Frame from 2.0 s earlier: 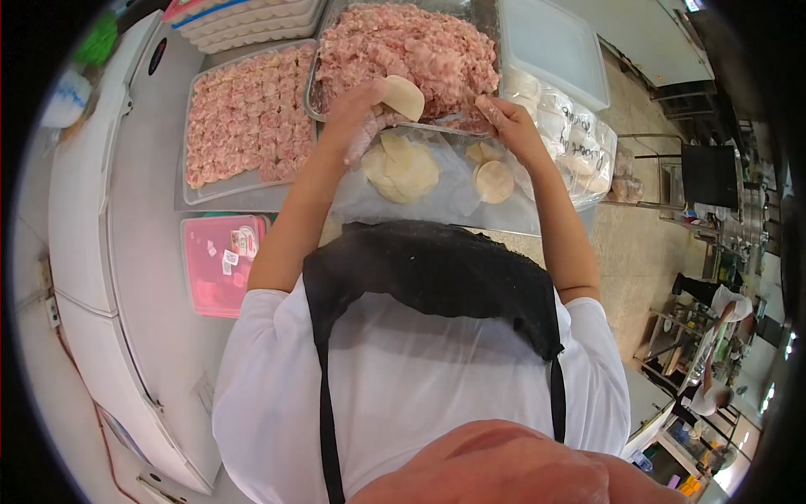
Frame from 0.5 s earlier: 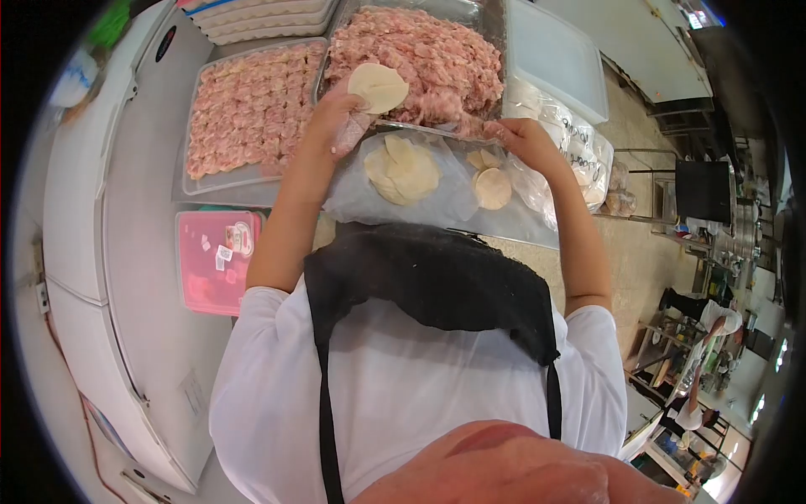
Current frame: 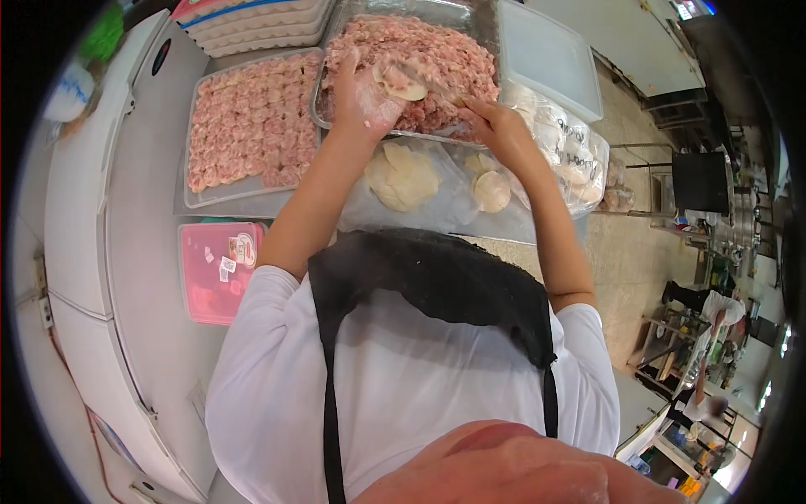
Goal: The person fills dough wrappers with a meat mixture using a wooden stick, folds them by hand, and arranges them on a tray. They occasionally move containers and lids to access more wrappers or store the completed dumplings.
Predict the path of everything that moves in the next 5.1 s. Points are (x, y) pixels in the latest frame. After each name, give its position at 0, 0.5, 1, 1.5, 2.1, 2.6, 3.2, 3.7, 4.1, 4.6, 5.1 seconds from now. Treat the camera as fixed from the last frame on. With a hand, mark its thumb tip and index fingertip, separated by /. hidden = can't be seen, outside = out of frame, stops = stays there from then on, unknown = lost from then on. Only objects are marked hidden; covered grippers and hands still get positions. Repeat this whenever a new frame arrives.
flat wooden stick: (435, 86) (421, 90) (436, 74) (436, 80) (451, 85) (491, 141) (493, 106) (472, 108) (422, 147) (272, 195) (445, 201)
round dough wrapper (dumpling): (399, 81) (382, 80) (391, 66) (385, 69) (401, 73) (402, 104) (448, 113) (418, 111) (387, 139) (242, 190) (231, 180)
left hand: (355, 54)/(395, 52) (344, 45)/(381, 42) (421, 93)/(421, 50) (407, 95)/(403, 50) (423, 96)/(398, 55) (435, 117)/(418, 93) (479, 139)/(462, 105) (444, 131)/(425, 92) (412, 163)/(402, 111) (265, 210)/(244, 164) (239, 190)/(225, 160)
right hand: (469, 115)/(464, 104) (469, 111)/(459, 99) (491, 113)/(481, 105) (496, 99)/(489, 88) (488, 105)/(482, 91) (521, 138)/(529, 140) (547, 127)/(534, 116) (505, 118)/(501, 110) (479, 167)/(465, 159) (329, 212)/(329, 196) (456, 246)/(448, 237)

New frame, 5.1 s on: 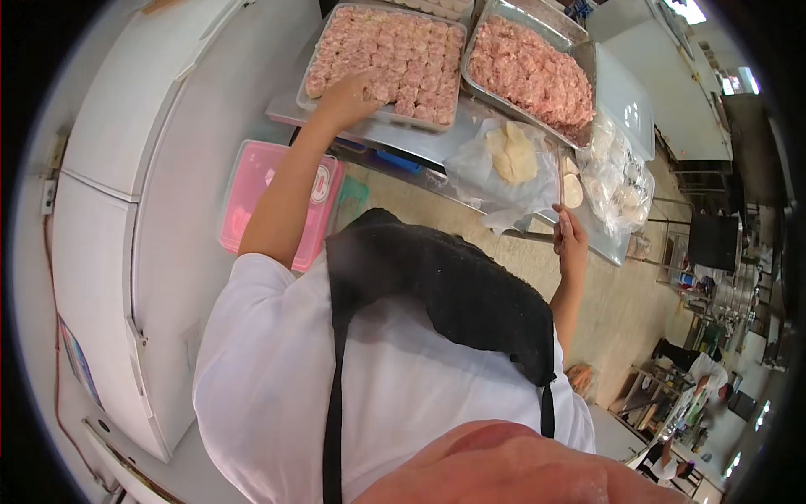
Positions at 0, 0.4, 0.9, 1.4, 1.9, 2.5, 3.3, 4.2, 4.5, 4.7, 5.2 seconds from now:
flat wooden stick: (560, 176) (551, 175) (548, 158) (579, 164) (617, 134) (584, 135) (548, 111) (576, 71) (585, 70) (585, 69) (577, 65)
round dough wrapper (dumpling): hidden hidden hidden hidden hidden (533, 119) (520, 106) (545, 47) (548, 33) (559, 42) (537, 45)
left hand: (381, 102)/(374, 71) (378, 102)/(382, 87) (370, 103)/(383, 87) (363, 99)/(366, 82) (514, 142)/(511, 134) (526, 116)/(521, 114) (519, 92)/(518, 93) (525, 8)/(540, 26) (544, 20)/(548, 19) (562, 54)/(565, 15) (550, 66)/(541, 56)
right hand: (563, 214)/(554, 208) (552, 214)/(543, 207) (551, 195)/(540, 186) (570, 202)/(567, 188) (632, 139)/(637, 143) (598, 146)/(598, 147) (558, 115)/(552, 121) (600, 100)/(596, 91) (603, 92)/(598, 83) (608, 98)/(596, 97) (597, 102)/(595, 91)

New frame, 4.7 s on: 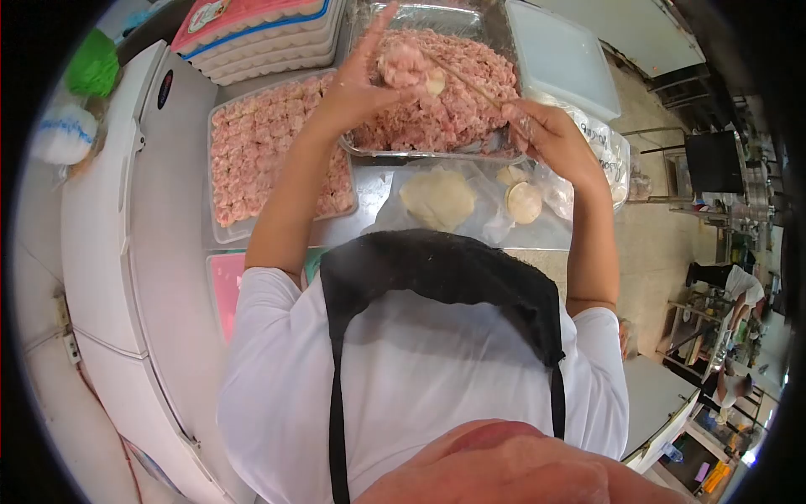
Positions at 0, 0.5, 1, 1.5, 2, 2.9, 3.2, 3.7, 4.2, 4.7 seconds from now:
flat wooden stick: (463, 81) (457, 73) (459, 91) (466, 78) (497, 122) (504, 129) (473, 124) (462, 121) (451, 118) (439, 116)
round dough wrapper (dumpling): (408, 68) (398, 72) (407, 89) (399, 92) (227, 146) (252, 211) (264, 215) hidden hidden hidden
left hand: (419, 82)/(400, 22) (423, 94)/(413, 80) (432, 119)/(435, 67) (418, 113)/(409, 69) (241, 163)/(231, 143) (257, 222)/(250, 198) (270, 218)/(264, 194) (398, 203)/(401, 190) (440, 211)/(443, 201) (446, 216)/(450, 200)
right hand: (508, 112)/(495, 112) (502, 112)/(495, 96) (507, 132)/(497, 118) (525, 119)/(514, 106) (507, 126)/(499, 120) (513, 120)/(502, 120) (484, 128)/(483, 122) (416, 152)/(426, 154) (424, 142)/(432, 145) (456, 126)/(451, 123)

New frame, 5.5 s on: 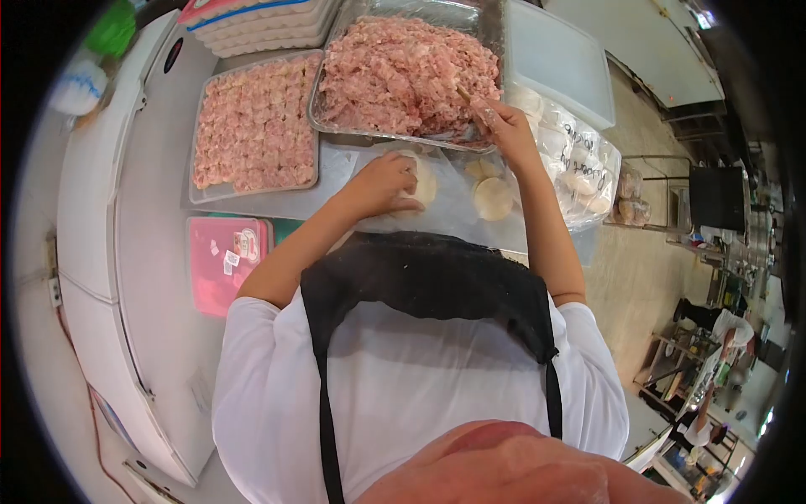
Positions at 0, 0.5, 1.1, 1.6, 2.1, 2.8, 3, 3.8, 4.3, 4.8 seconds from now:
flat wooden stick: (466, 96) (472, 102) (413, 94) (397, 82) (403, 85) (466, 99) (425, 111) (436, 103) (432, 89) (434, 92)
round dough wrapper (dumpling): (413, 179) (396, 166) (384, 73) (371, 71) (365, 81) (379, 92) (389, 94) (230, 125) (208, 177) (211, 181)
left hand: (416, 202)/(412, 186) (388, 160)/(390, 160) (325, 53)/(377, 47) (317, 49)/(363, 49) (385, 111)/(377, 59) (398, 112)/(396, 66) (408, 122)/(405, 81) (243, 139)/(237, 119) (220, 186)/(203, 159) (224, 183)/(218, 164)
right hand: (476, 100)/(469, 115) (482, 107)/(476, 122) (433, 114)/(430, 104) (456, 115)/(454, 109) (459, 123)/(454, 110) (504, 122)/(502, 109) (471, 134)/(465, 121) (448, 124)/(443, 120) stops

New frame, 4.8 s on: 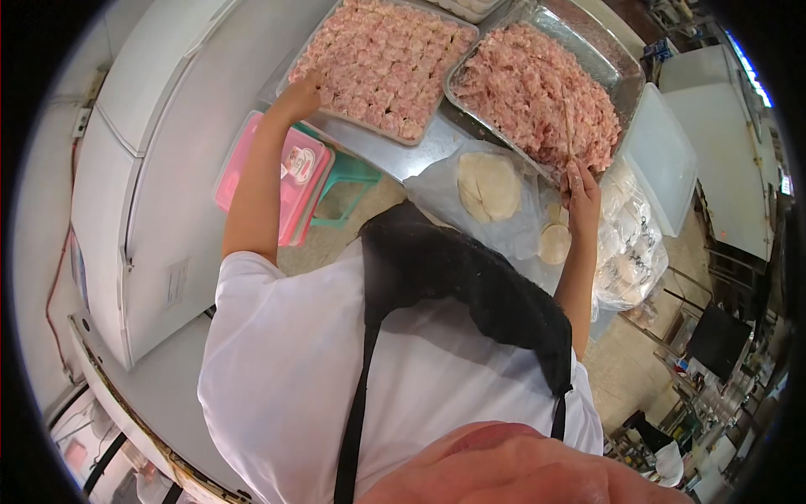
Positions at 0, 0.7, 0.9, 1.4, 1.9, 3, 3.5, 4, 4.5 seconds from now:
flat wooden stick: (569, 131) hidden hidden hidden (524, 120) (556, 117) (579, 140) (570, 141) (600, 133)
round dough wrapper (dumpling): hidden hidden hidden (503, 164) (518, 158) (529, 86) (551, 94) (538, 98) (558, 102)
left hand: (321, 95)/(323, 74) (461, 166)/(478, 156) (491, 206)/(504, 192) (505, 156)/(506, 157) (519, 154)/(520, 143) (523, 40)/(550, 60) (555, 129)/(561, 82) (542, 119)/(542, 87) (570, 138)/(572, 93)
right hand: (572, 165)/(563, 159) (506, 96)/(511, 96) (507, 123)/(510, 124) (521, 115)/(526, 115) (545, 136)/(541, 154) (583, 164)/(584, 150) (597, 183)/(589, 168) (590, 176)/(591, 168) (621, 187)/(621, 172)

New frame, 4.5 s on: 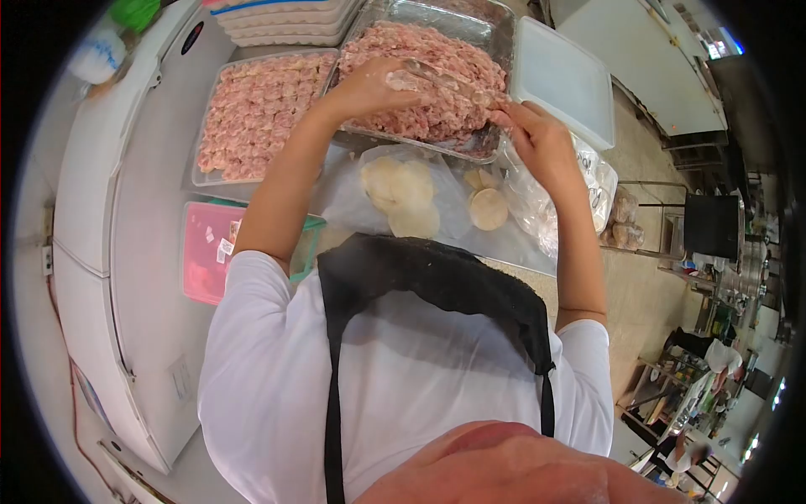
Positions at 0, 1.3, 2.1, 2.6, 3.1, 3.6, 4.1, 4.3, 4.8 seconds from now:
flat wooden stick: (453, 84) (436, 100) (441, 95) (425, 133) (424, 120) (423, 105) (418, 87) (411, 91) (382, 87)
round dough wrapper (dumpling): (403, 79) (204, 159) hidden hidden hidden hidden hidden hidden hidden
round dough wrapper (dumpling): hidden hidden hidden (421, 169) (364, 146) (308, 82) (364, 88) (377, 75) (357, 71)
left hand: (426, 105)/(417, 64) (211, 166)/(204, 149) (365, 167)/(370, 152) (400, 171)/(406, 170) (348, 132)/(358, 125) (295, 80)/(300, 71) (346, 80)/(364, 70) (327, 64)/(371, 54) (315, 51)/(354, 47)
right hand: (499, 122)/(494, 108) (457, 131)/(456, 124) (459, 130)/(456, 123) (438, 137)/(450, 139) (414, 125)/(427, 125) (424, 113)/(434, 113) (434, 102)/(431, 102) (433, 114)/(431, 107) (436, 118)/(434, 112)

